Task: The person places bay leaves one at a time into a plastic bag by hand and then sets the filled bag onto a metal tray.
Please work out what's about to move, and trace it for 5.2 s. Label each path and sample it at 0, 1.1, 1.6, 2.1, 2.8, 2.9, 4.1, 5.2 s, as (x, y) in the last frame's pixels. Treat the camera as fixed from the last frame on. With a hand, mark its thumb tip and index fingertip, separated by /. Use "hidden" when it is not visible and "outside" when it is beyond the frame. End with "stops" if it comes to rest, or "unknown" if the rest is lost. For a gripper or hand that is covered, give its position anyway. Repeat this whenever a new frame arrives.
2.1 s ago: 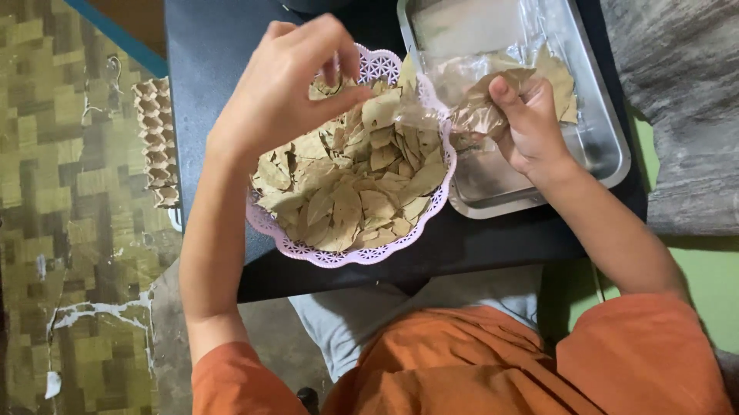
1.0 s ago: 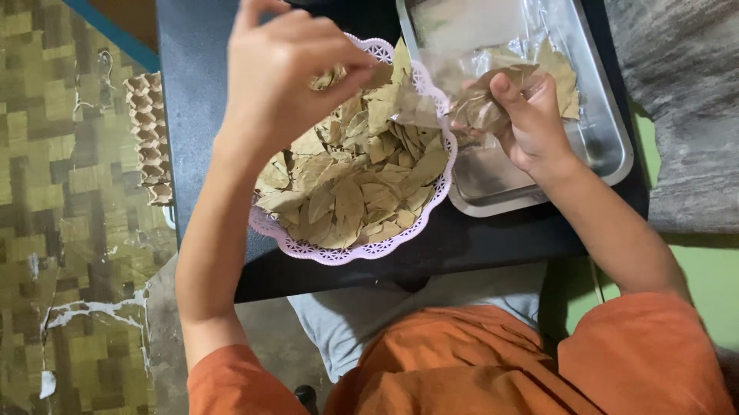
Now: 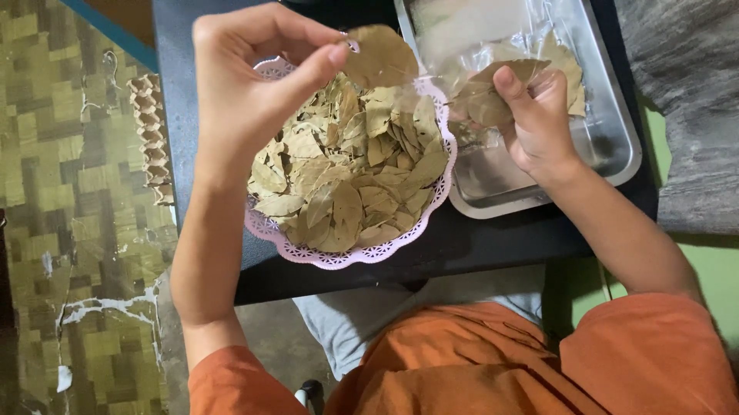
clear plastic bag of bay leaves: (483, 95) (482, 94) (482, 100) (475, 104) (463, 110) (463, 110) (464, 113) (460, 123)
broad dried bay leaf: (380, 56) (386, 55) (425, 96) (443, 96) (442, 104) (442, 104) (453, 101) hidden
left hand: (350, 45)/(344, 43) (354, 48)/(343, 52) (392, 93)/(383, 97) (406, 107)/(395, 108) (408, 119)/(397, 123) (402, 121)/(396, 123) (425, 120)/(384, 68) (429, 107)/(399, 101)
right hand: (497, 76)/(481, 84) (497, 75)/(481, 90) (498, 79)/(502, 103) (490, 86)/(506, 111) (483, 98)/(496, 118) (481, 99)/(509, 125) (478, 102)/(474, 107) (468, 114)/(461, 105)

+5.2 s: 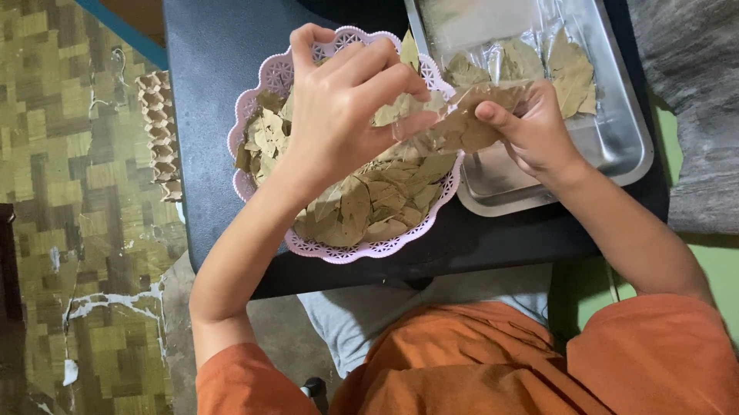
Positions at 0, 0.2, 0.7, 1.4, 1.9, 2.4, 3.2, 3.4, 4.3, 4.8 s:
clear plastic bag of bay leaves: (471, 118) (473, 117) (477, 107) (481, 102) (480, 101) (479, 104) (490, 87) (488, 88) (485, 96) (482, 97)
left hand: (441, 100)/(411, 94) (442, 95)/(411, 95) (416, 72)/(387, 85) (422, 100)/(393, 96) (418, 130)/(384, 134) (391, 130)/(364, 144) (421, 129)/(379, 86) (429, 115)/(390, 98) (429, 123)/(402, 123) (425, 109)/(432, 110)
right hand: (479, 109)/(471, 101) (479, 110)/(472, 102) (488, 96)/(479, 89) (497, 88)/(499, 96) (501, 87)/(496, 84) (498, 96)/(493, 93) (514, 72)/(524, 94) (510, 76)/(520, 95) (502, 86)/(497, 87) (501, 86)/(507, 98)

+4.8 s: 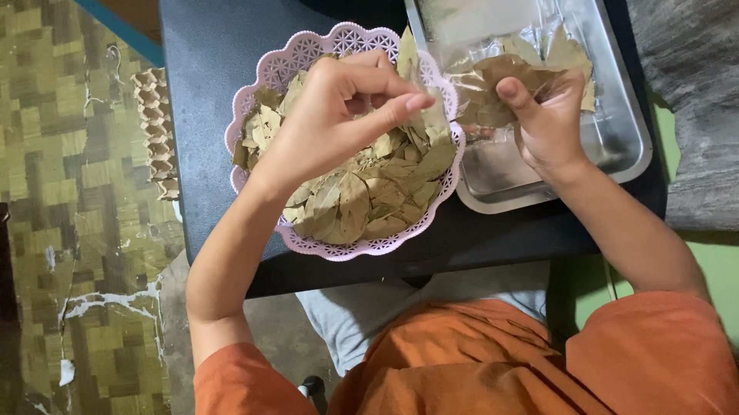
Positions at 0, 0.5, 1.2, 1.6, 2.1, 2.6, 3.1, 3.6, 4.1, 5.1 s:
clear plastic bag of bay leaves: (483, 92) (481, 96) (483, 95) (493, 84) (492, 84) (494, 83) (505, 78) (507, 75) (506, 76) (495, 83)
small brown bay leaf: hidden hidden hidden hidden hidden hidden hidden (386, 79) (389, 28) (430, 77)
left hand: (427, 103)/(433, 105) (423, 106)/(408, 100) (410, 61)/(385, 76) (414, 76)/(404, 89) (432, 117)/(414, 110) (428, 106)/(408, 106) (390, 148)/(377, 106) (378, 79)/(362, 82) (348, 26)/(348, 53) (397, 64)/(396, 69)
right hand: (502, 82)/(507, 94) (500, 87)/(505, 88) (504, 87)/(516, 91) (513, 72)/(512, 72) (516, 70)/(515, 70) (517, 68)/(507, 75) (522, 59)/(520, 78) (524, 58)/(508, 71) (523, 58)/(517, 72) (514, 72)/(510, 69)

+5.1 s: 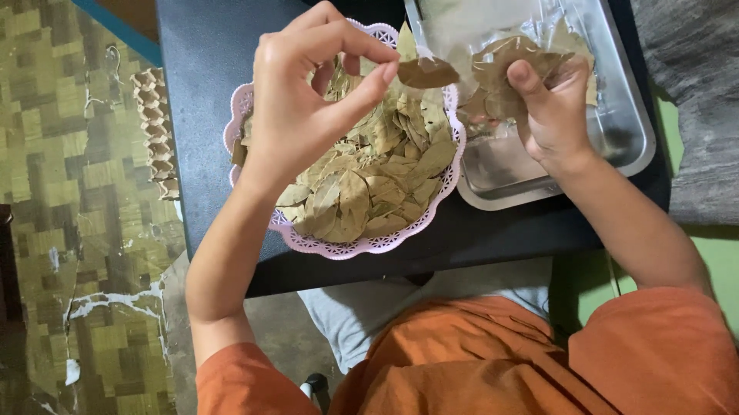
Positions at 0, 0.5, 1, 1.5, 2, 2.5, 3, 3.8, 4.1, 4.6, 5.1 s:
small brown bay leaf: (427, 74) (446, 98) (453, 105) (466, 107) (466, 106) hidden hidden hidden hidden hidden hidden
oval dried bay leaf: hidden hidden hidden hidden hidden hidden hidden (380, 97) (379, 79) (352, 9) (418, 56)
left hand: (393, 61)/(392, 66) (422, 94)/(416, 89) (423, 104)/(414, 121) (436, 134)/(449, 112) (420, 113)/(404, 113) (392, 66)/(364, 80) (391, 120)/(380, 116) (374, 127)/(369, 121) (360, 93)/(364, 91) (318, 14)/(313, 21) (388, 64)/(395, 59)
right hand: (513, 67)/(509, 64) (510, 70)/(502, 66) (506, 72)/(498, 68) (503, 72)/(504, 85) (502, 74)/(499, 67) (522, 56)/(507, 61) (518, 60)/(504, 71) (519, 60)/(507, 70) (519, 55)/(518, 73) (523, 53)/(529, 76) (517, 64)/(510, 84)

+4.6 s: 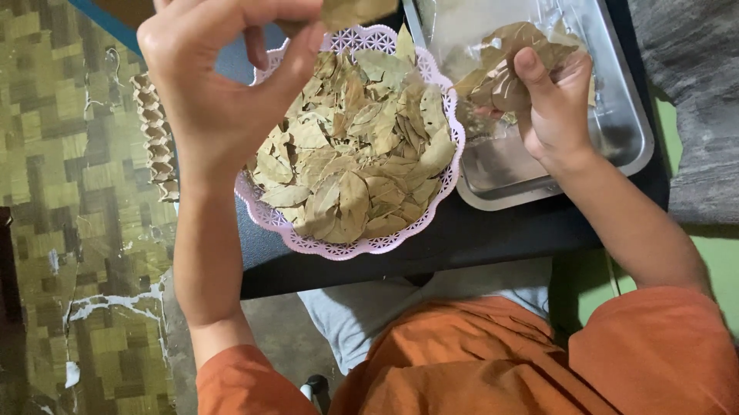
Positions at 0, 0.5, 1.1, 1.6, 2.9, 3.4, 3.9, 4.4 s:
clear plastic bag of bay leaves: (499, 73) (491, 79) (484, 87) (481, 91) (477, 101) (477, 106) (478, 99) (486, 85)
oval dried bay leaf: (352, 10) (417, 57) (449, 68) (454, 74) (472, 85) hidden hidden hidden
left hand: (319, 16)/(313, 22) (388, 65)/(395, 59) (413, 89)/(424, 86) (418, 95)/(431, 64) (437, 108)/(439, 101) (434, 101)/(431, 101) (432, 98)/(429, 96) (429, 103)/(426, 103)
right hand: (522, 54)/(528, 76) (516, 64)/(509, 84) (502, 76)/(509, 90) (501, 78)/(504, 91) (494, 95)/(484, 92) (491, 101)/(486, 100) (497, 91)/(496, 94) (506, 73)/(520, 93)

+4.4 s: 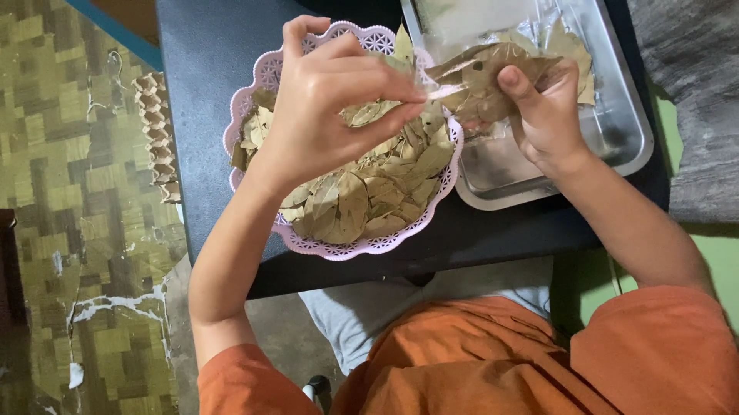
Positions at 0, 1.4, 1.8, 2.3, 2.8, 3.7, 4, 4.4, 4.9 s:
clear plastic bag of bay leaves: (483, 84) (496, 65) (494, 67) (494, 67) (498, 65) (501, 62) (500, 64) (498, 64) (487, 77)
dark olive bay leaf: hidden hidden hidden hidden hidden (407, 119) (425, 135) (369, 27) (400, 63)
left hand: (425, 102)/(422, 102) (439, 167)/(444, 147) (426, 201)/(448, 149) (402, 202)/(419, 167) (402, 134)/(394, 111) (397, 147)/(402, 105) (404, 104)/(381, 116) (327, 17)/(322, 38) (366, 54)/(358, 79)
right hand: (503, 72)/(517, 92) (519, 54)/(500, 54) (515, 58)/(497, 57) (514, 56)/(504, 60) (518, 53)/(503, 57) (521, 50)/(509, 56) (519, 51)/(506, 58) (522, 54)/(506, 52) (510, 69)/(502, 65)

